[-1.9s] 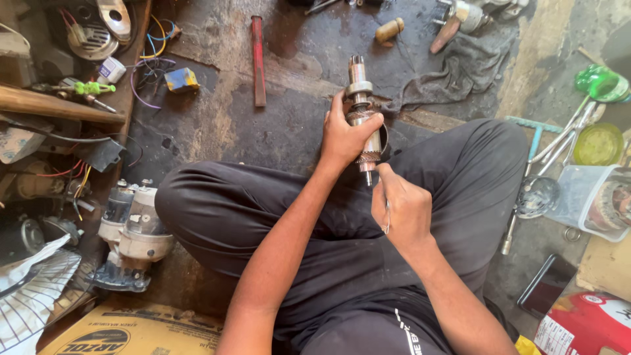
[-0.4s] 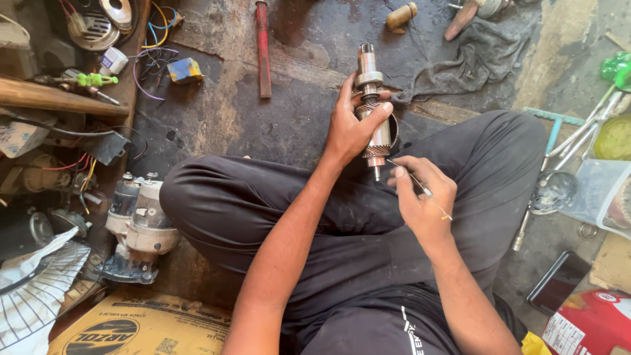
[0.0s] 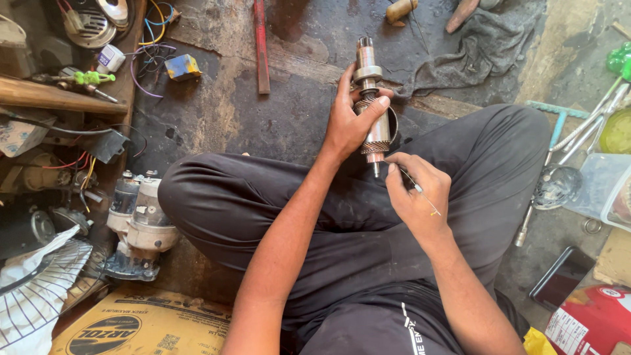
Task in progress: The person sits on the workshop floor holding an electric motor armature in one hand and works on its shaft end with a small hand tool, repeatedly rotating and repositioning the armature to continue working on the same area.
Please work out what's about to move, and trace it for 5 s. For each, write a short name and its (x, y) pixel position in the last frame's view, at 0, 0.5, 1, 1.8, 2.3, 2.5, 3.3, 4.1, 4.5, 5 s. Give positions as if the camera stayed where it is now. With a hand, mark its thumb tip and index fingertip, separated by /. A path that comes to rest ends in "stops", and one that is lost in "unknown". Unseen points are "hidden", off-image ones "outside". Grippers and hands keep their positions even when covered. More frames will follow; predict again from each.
thin metal pick with looped end: (413, 183) (417, 181) (426, 170) (425, 168) (410, 177) (406, 180) (419, 165) (463, 120) (398, 75) (398, 75)
wooden-handled awl: (401, 9) (401, 9) (401, 9) (401, 9) (401, 9) (401, 9) (401, 9) (401, 9) (401, 9) outside
right hand: (393, 166)/(391, 158) (393, 164)/(392, 159) (389, 164)/(390, 166) (385, 161)/(386, 162) (387, 160)/(386, 152) (390, 163)/(386, 155) (381, 165)/(375, 163) (428, 134)/(425, 136) (408, 72)/(422, 73) (440, 21)/(444, 15)

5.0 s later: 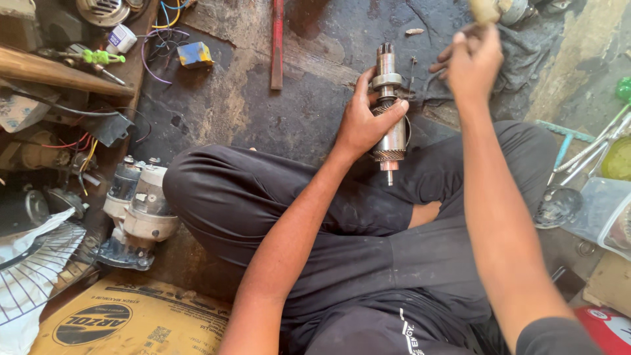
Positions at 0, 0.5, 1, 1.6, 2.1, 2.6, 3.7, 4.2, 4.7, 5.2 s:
wooden-handled awl: (483, 11) (469, 218) (427, 211) (420, 205) (417, 197) (415, 190) (419, 207) (421, 203) (423, 200) hidden
right hand: (457, 32)/(462, 27) (507, 227)/(487, 166) (414, 192)/(407, 175) (418, 189)/(409, 175) (418, 183)/(409, 170) (418, 183)/(416, 162) (420, 189)/(411, 176) (405, 193)/(398, 182) (420, 188)/(411, 175) (415, 184)/(406, 170)

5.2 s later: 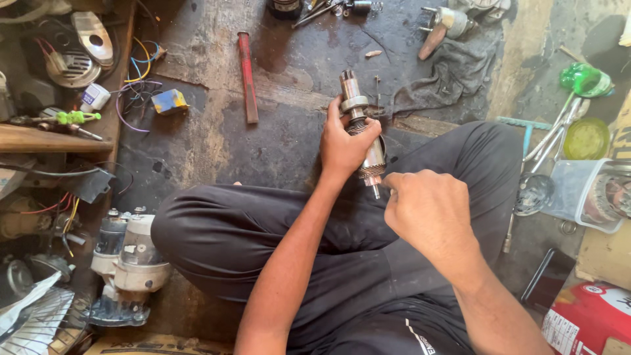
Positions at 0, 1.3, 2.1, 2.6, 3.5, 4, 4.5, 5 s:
wooden-handled awl: hidden (412, 208) (415, 208) (417, 207) (412, 203) (409, 205) (405, 207) (402, 159)
right hand: (399, 194)/(388, 182) (396, 197)/(387, 186) (396, 189)/(386, 180) (398, 194)/(392, 184) (397, 193)/(386, 184) (385, 187)/(378, 174) (389, 194)/(379, 183) (391, 187)/(382, 176)

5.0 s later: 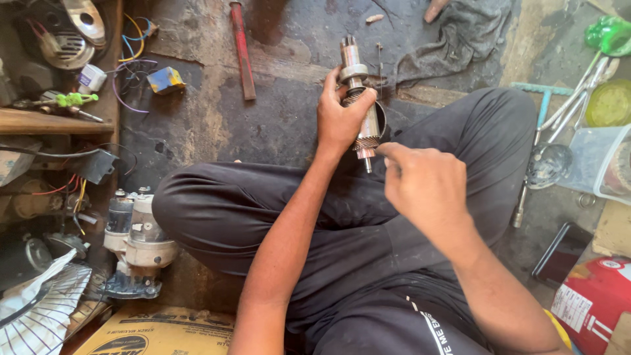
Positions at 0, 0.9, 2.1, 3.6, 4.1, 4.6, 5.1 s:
thin metal pick with looped end: (381, 69) hidden (410, 153) (393, 179) (391, 174) (393, 183) (411, 164)
wooden-handled awl: (405, 133) (404, 74) (430, 96) stops
left hand: (371, 92)/(346, 65) (375, 87)/(352, 64) (383, 85)/(357, 64) stops
right hand: (392, 162)/(384, 150) (399, 59)/(403, 52) (396, 149)/(396, 142) (388, 160)/(382, 147) (388, 157)/(382, 142) (386, 162)/(381, 150) (386, 152)/(383, 148)

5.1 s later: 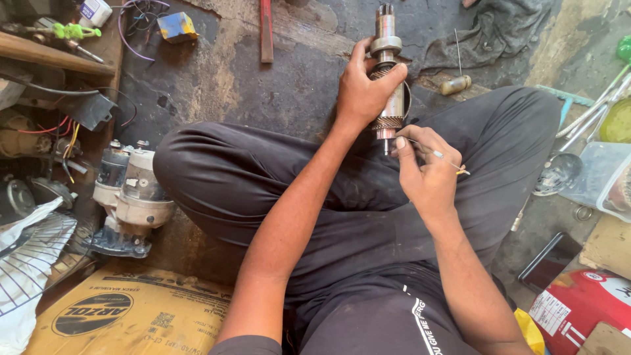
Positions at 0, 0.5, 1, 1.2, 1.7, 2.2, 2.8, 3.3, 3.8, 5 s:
thin metal pick with looped end: (432, 151) (427, 154) (413, 159) (412, 161) (410, 166) (414, 158) (423, 155) (413, 158) (409, 150) (442, 146)

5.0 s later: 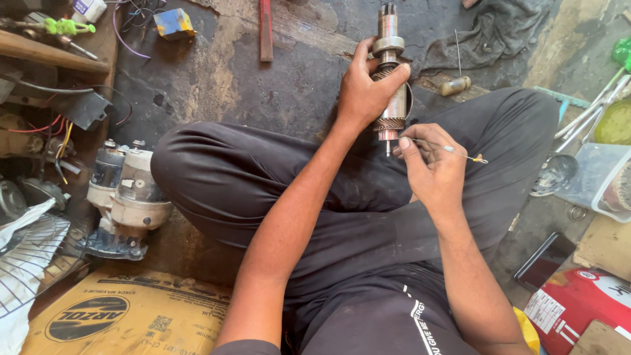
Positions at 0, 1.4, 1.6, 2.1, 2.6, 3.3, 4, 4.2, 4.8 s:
thin metal pick with looped end: (442, 147) (416, 161) (417, 155) (414, 162) (405, 163) (437, 143) (424, 144) (412, 151) (413, 160)

